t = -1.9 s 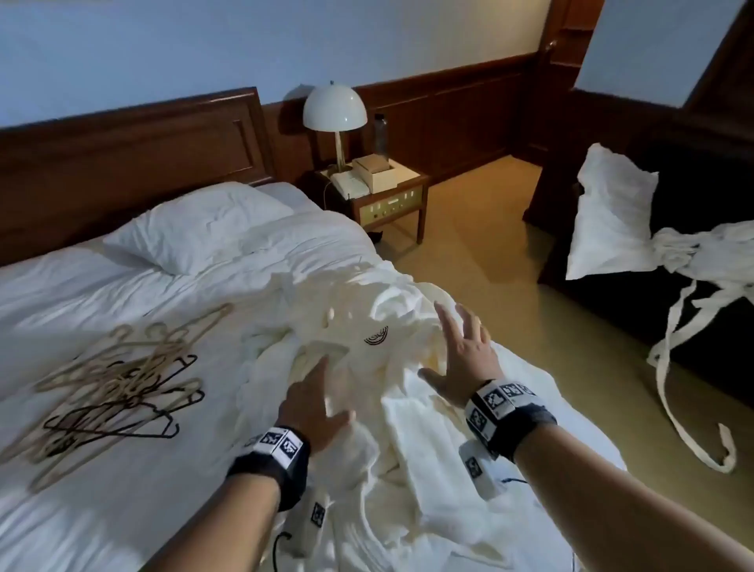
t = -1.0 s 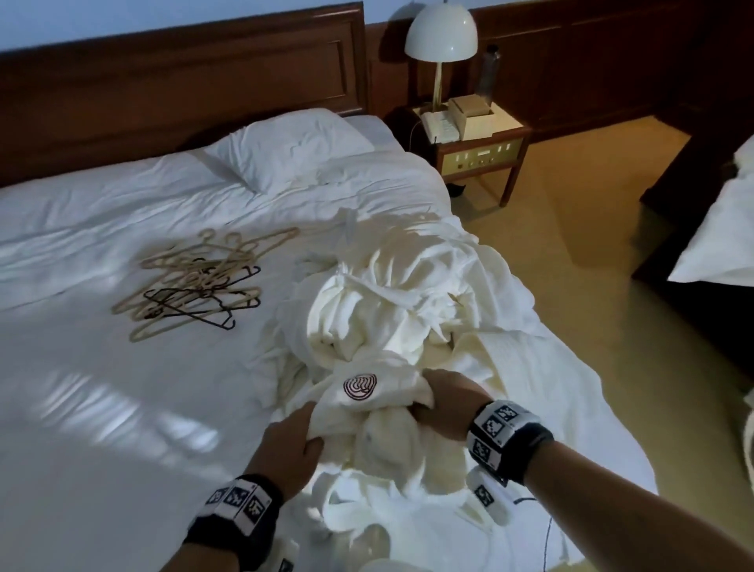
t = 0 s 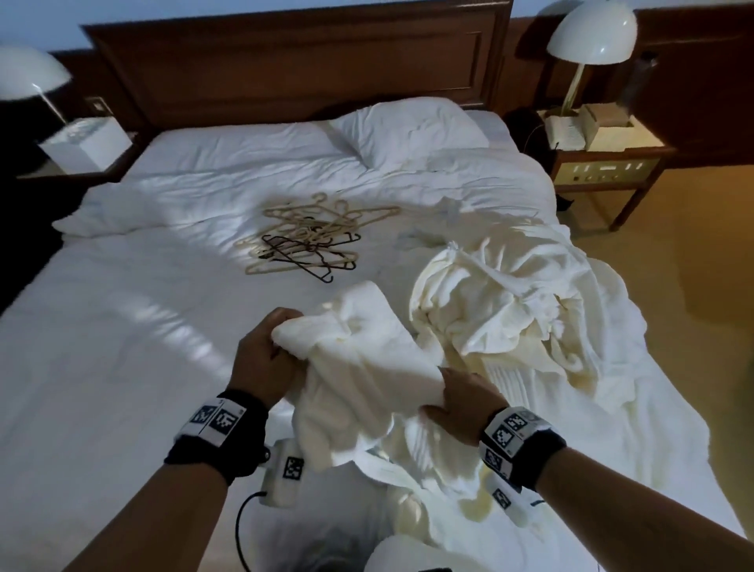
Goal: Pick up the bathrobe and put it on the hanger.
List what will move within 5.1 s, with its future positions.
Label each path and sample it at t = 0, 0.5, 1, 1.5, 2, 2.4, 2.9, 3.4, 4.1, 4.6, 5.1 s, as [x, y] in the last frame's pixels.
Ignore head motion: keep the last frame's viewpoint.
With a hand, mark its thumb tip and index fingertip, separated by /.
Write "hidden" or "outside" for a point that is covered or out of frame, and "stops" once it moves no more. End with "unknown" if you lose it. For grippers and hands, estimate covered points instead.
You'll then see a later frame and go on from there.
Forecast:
white bathrobe: [377, 407] [125, 401] outside outside outside [5, 373] [152, 342] [164, 337] [156, 360] [94, 384] outside
dark red hanger: [300, 256] [300, 256] [300, 256] [300, 256] [300, 256] [300, 256] [300, 256] [291, 255] [280, 297] [151, 354] [11, 422]
left hand: [297, 346]/[307, 328] [3, 342]/outside outside outside outside outside [130, 273]/[130, 276] [156, 291]/[157, 288] [134, 312]/[129, 315] [51, 316]/[47, 324] outside
right hand: [421, 403]/[421, 370] [118, 335]/[142, 330] outside outside outside [89, 289]/[94, 287] [258, 307]/[271, 301] [289, 285]/[299, 286] [265, 321]/[281, 323] [187, 346]/[173, 314] [47, 432]/[32, 386]

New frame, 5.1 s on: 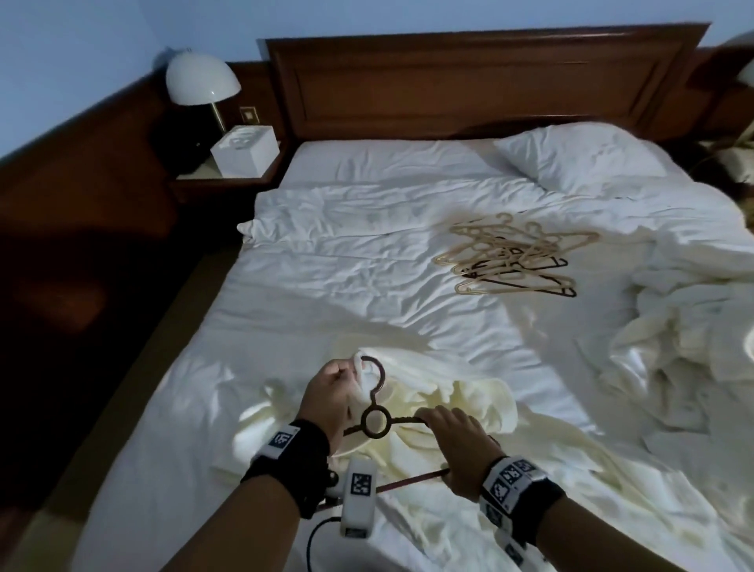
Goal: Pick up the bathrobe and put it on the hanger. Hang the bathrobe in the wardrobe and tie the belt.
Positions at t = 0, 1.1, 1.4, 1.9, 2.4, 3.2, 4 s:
white bathrobe: [436, 472] [375, 535] [383, 538] [392, 525] [395, 522] [370, 438] hidden
dark red hanger: [379, 448] [325, 447] [323, 443] [322, 405] [345, 403] [383, 307] hidden
left hand: [355, 369]/[362, 370] [301, 458]/[303, 432] [305, 446]/[312, 423] [320, 401]/[319, 390] [307, 404]/[325, 384] [278, 343]/[264, 313] unknown
right hand: [444, 467]/[416, 412] [361, 426]/[362, 424] [385, 401]/[390, 402] [362, 473]/[367, 443] [360, 404]/[379, 377] [370, 311]/[412, 318] unknown

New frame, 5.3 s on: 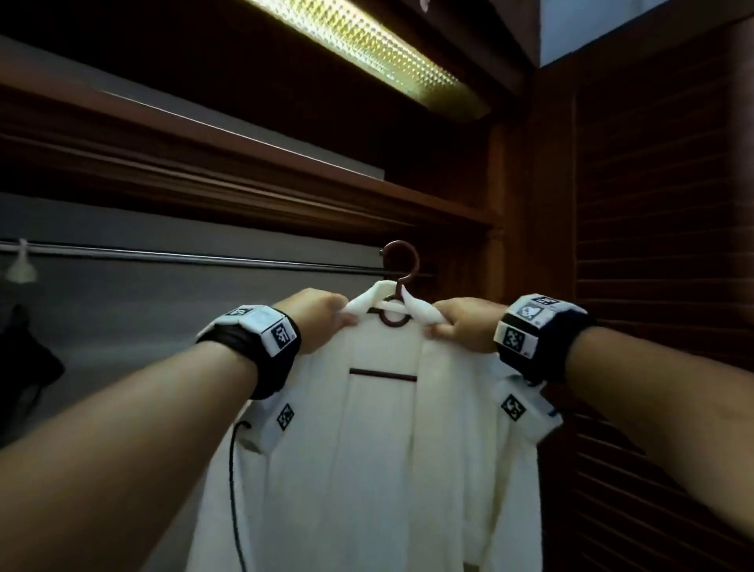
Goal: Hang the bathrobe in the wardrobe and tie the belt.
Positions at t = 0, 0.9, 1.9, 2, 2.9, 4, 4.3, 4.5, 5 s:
white bathrobe: [383, 442] [378, 382] [392, 373] [393, 371] [397, 373] [390, 412] [393, 412] [392, 415] [395, 406]
dark red hanger: [391, 328] [378, 294] [395, 310] [396, 310] [400, 310] hidden hidden hidden hidden
left hand: [357, 317]/[334, 326] [357, 289]/[347, 290] [376, 296]/[372, 305] [383, 293]/[377, 304] [388, 304]/[389, 285] [359, 497]/[353, 499] [372, 492]/[363, 491] [360, 494]/[352, 488] [382, 489]/[383, 478]
right hand: [423, 330]/[428, 331] [399, 290]/[409, 288] [413, 306]/[417, 305] [411, 305]/[415, 304] [407, 306]/[409, 303] [429, 489]/[436, 473] [431, 463]/[466, 453] [424, 477]/[441, 472] [429, 480]/[420, 475]

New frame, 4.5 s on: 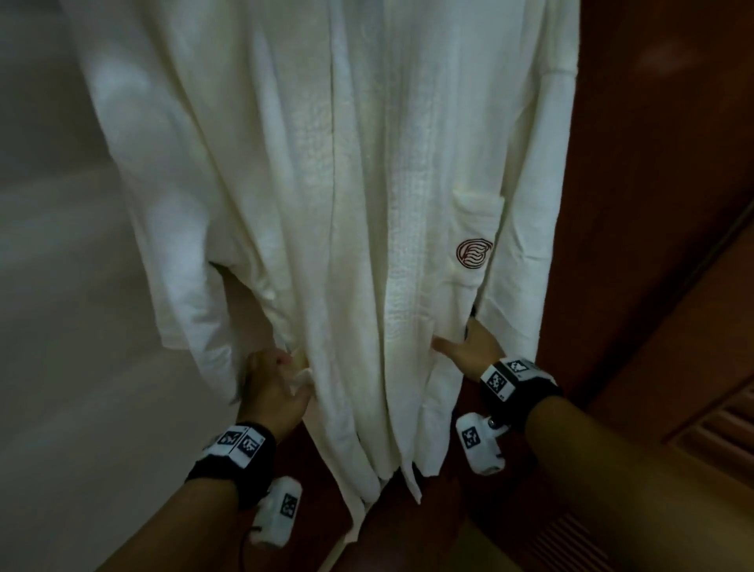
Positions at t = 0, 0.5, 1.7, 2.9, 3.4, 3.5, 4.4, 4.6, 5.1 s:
white bathrobe: [348, 224] [366, 206] [476, 302] [442, 279] [364, 264] [365, 265] [348, 320] stops
white bathrobe belt: [330, 466] [330, 466] [436, 449] [422, 378] [345, 423] [335, 418] [234, 408] [229, 405] [340, 450]
left hand: [311, 377]/[293, 372] [350, 364]/[348, 341] [330, 391]/[339, 385] [367, 366]/[356, 361] [356, 420]/[344, 387] [339, 409]/[340, 401] [235, 425]/[217, 404] [242, 410]/[217, 407] [308, 445]/[304, 428]
right hand: [423, 333]/[447, 311] [435, 342]/[415, 331] [420, 407]/[400, 400] [365, 432]/[373, 390] [401, 415]/[410, 412] [407, 411]/[415, 413] [450, 380]/[439, 382] [430, 391]/[420, 386] [386, 459]/[368, 445]

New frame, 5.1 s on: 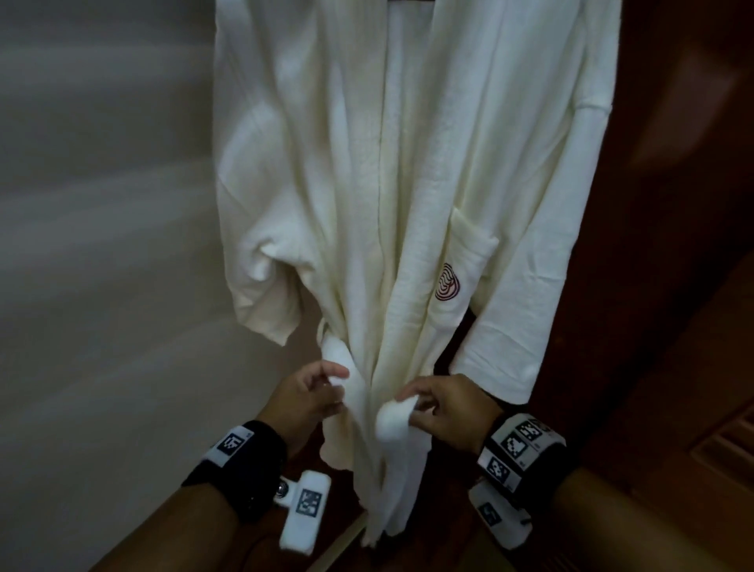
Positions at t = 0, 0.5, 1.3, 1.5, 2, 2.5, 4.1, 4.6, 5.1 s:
white bathrobe belt: [371, 407] [386, 423] [391, 415] [391, 415] [399, 420] [408, 414] [373, 400] [361, 427] [395, 442]
left hand: [346, 392]/[344, 379] [378, 419]/[384, 411] [382, 418]/[388, 404] [388, 416]/[395, 382] [387, 388]/[382, 389] [400, 397]/[404, 409] [359, 437]/[346, 445] [331, 427]/[345, 427] [363, 435]/[374, 436]
right hand: [410, 414]/[396, 401] [395, 416]/[414, 415] [395, 420]/[406, 399] [398, 430]/[400, 412] [407, 422]/[417, 415] [399, 423]/[408, 416] [357, 188]/[357, 167] [377, 414]/[372, 403] [452, 374]/[440, 371]

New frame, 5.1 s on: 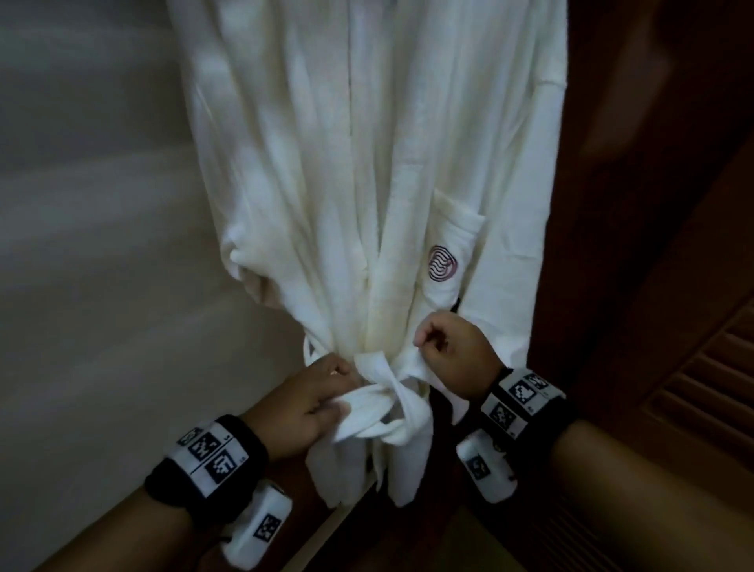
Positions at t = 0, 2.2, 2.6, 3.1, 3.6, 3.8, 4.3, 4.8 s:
white bathrobe: [377, 224] [377, 224] [377, 224] [377, 224] [377, 224] [377, 224] [378, 77] [422, 98]
white bathrobe belt: [379, 403] [361, 339] [364, 332] [355, 324] [360, 315] [360, 315] hidden hidden
left hand: [350, 402]/[360, 404] [338, 326]/[337, 342] [351, 358]/[343, 361] [253, 335]/[247, 346] [297, 261]/[294, 251] [299, 55]/[293, 38] outside outside
right hand: [431, 345]/[419, 342] [380, 355]/[372, 359] [397, 336]/[399, 353] [465, 321]/[466, 337] [428, 289]/[425, 293] [482, 74]/[479, 61] outside [626, 110]/[617, 69]

